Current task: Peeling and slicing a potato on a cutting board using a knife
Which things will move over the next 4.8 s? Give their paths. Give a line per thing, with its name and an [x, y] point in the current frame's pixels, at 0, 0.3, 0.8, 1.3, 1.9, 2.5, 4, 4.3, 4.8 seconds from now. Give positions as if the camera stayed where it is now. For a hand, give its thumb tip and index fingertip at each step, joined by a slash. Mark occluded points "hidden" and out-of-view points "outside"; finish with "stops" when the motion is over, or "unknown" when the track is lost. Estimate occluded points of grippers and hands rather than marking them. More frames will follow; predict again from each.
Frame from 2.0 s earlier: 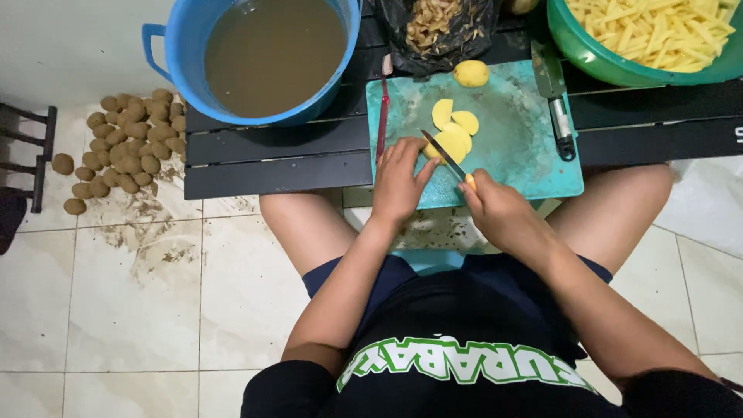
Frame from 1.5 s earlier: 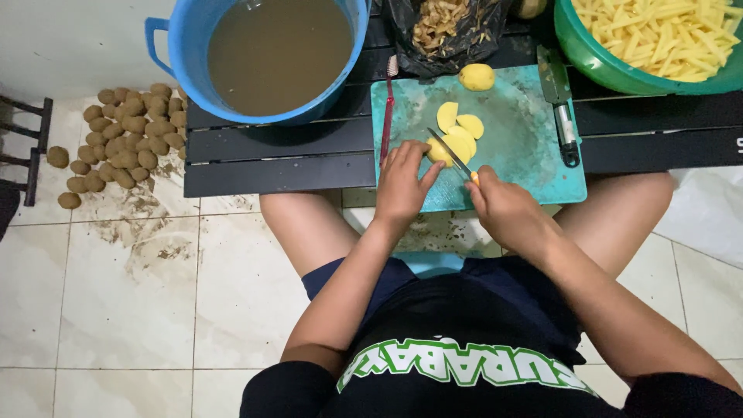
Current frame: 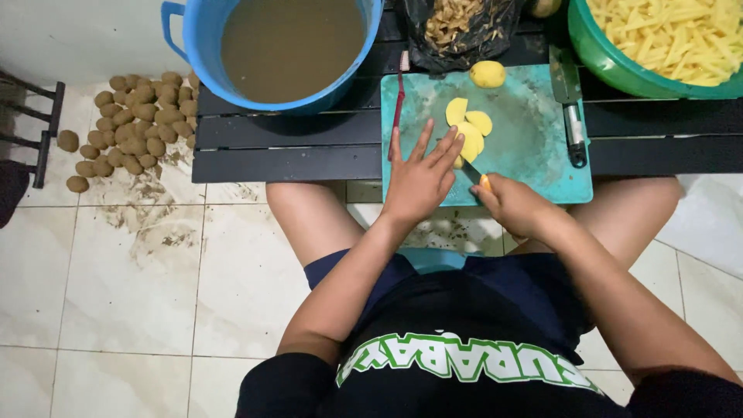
knife with orange handle: [475, 176] [475, 181] [481, 183] [505, 172] [498, 167] [470, 175] [466, 182] stops
peeled potato wedge: [453, 156] [454, 159] [456, 153] [446, 153] [440, 148] [440, 154] stops
overlapping bunch of potato slices: [470, 140] [470, 140] [470, 140] [478, 122] stops
left hand: [447, 169]/[463, 137] [447, 169]/[465, 140] [454, 163]/[461, 136] [445, 163]/[440, 154] [445, 149]/[434, 140] [443, 154]/[441, 164] [447, 160]/[439, 169] stops
right hand: [481, 191]/[488, 206] [479, 197]/[487, 205] [485, 203]/[491, 216] [510, 190]/[514, 205] [500, 186]/[504, 187] [475, 191]/[476, 188] [470, 199]/[476, 199] stops

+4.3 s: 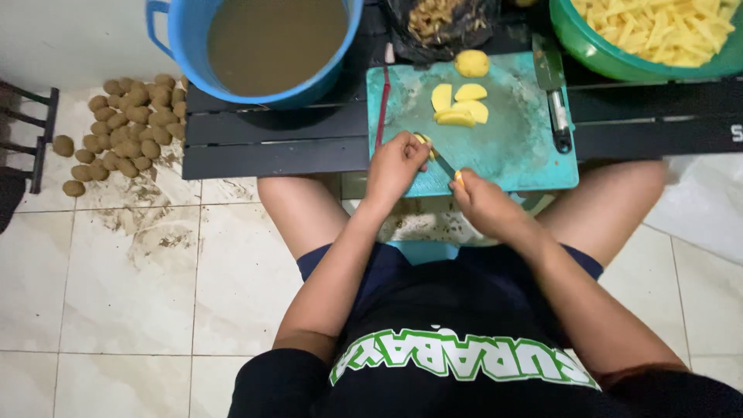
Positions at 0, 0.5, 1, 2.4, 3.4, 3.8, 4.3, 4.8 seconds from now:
knife with orange handle: [450, 172] [453, 176] [465, 187] [487, 143] [493, 137] [510, 124] [508, 88] [450, 156]
peeled potato wedge: [424, 145] [425, 145] [423, 143] [426, 138] [432, 136] [428, 137] [404, 119] [415, 120]
overlapping bunch of potato slices: [462, 114] [462, 114] [462, 114] [462, 114] [462, 96] [465, 91] stops
half-moon potato slice: [441, 96] [441, 96] [441, 96] [441, 96] [438, 75] stops
half-moon potato slice: [470, 92] [470, 92] [470, 92] [470, 92] [471, 81] stops
left hand: [429, 149]/[421, 160] [433, 153]/[422, 160] [429, 154]/[417, 158] [427, 159]/[421, 144] [421, 142]/[438, 124] [428, 149]/[426, 129] [396, 110]/[397, 113] [409, 112]/[410, 102]
right hand: [455, 187]/[462, 190] [455, 193]/[462, 194] [466, 208]/[477, 217] [498, 160]/[496, 158] [508, 152]/[509, 141] [521, 143]/[526, 130] [511, 108]/[517, 93] [454, 178]/[462, 158]

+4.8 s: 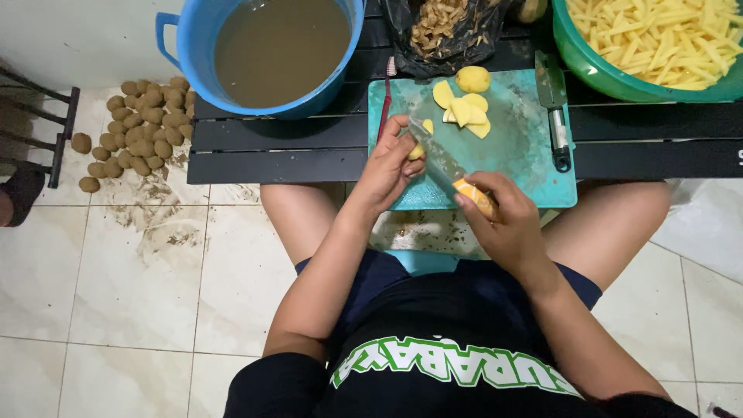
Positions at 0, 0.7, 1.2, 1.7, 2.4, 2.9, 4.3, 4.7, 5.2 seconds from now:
knife with orange handle: [453, 176] [453, 181] [454, 173] [451, 181] [453, 176] [476, 172] [461, 182] stops
peeled potato wedge: [421, 139] [427, 143] [433, 149] [431, 146] [430, 149] [431, 159] [433, 132] stops
left hand: [415, 131]/[417, 121] [421, 139]/[423, 127] [428, 145]/[427, 128] [423, 142]/[426, 132] [424, 146]/[423, 132] [422, 147]/[427, 140] [421, 144]/[421, 126] [419, 145]/[422, 136] [420, 143]/[421, 134]
right hand: [456, 198]/[465, 179] [458, 206]/[466, 189] [460, 196]/[468, 183] [459, 204]/[465, 188] [460, 201]/[466, 185] [479, 194]/[491, 179] [468, 206]/[474, 190] stops

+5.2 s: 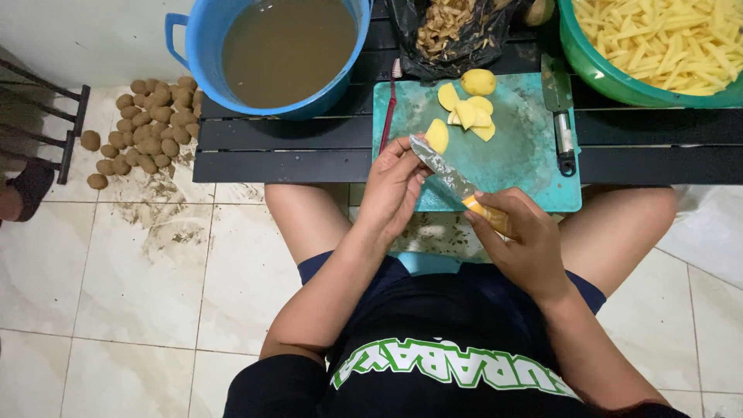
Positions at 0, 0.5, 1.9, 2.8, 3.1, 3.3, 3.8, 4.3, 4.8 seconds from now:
knife with orange handle: [462, 188] [459, 186] [469, 181] [512, 161] [557, 191] [553, 219] [556, 279] [497, 198] [466, 202]
peeled potato wedge: [437, 137] [435, 135] [435, 149] [424, 166] [431, 168] stops
left hand: [423, 145]/[425, 136] [424, 145]/[423, 139] [423, 150]/[431, 150] [425, 167]/[425, 159] [432, 170]/[432, 164] [435, 172]/[435, 166] [434, 171]/[433, 163] [427, 163]/[429, 142] [429, 183]/[422, 166]
right hand: [468, 211]/[475, 194] [466, 211]/[472, 192] [477, 207]/[487, 188] [515, 183]/[526, 168] [571, 214]/[571, 211] [568, 238]/[562, 240] [568, 299]/[557, 308] [508, 220]/[508, 218] [476, 225]/[476, 207]

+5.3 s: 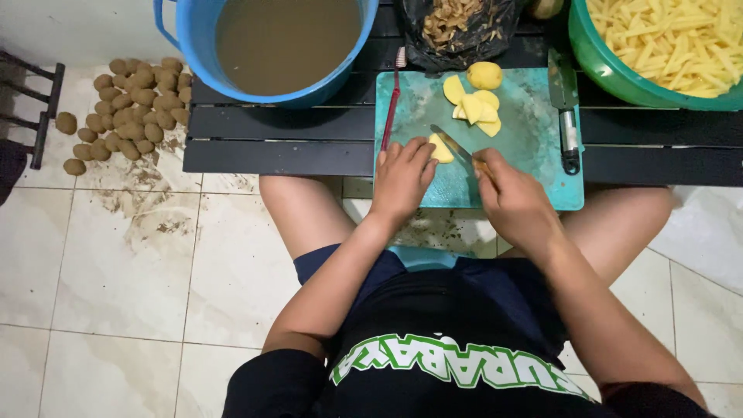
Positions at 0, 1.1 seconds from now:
knife with orange handle: [469, 159] [497, 190]
right hand: [478, 175]/[472, 163] [507, 207]/[505, 197]

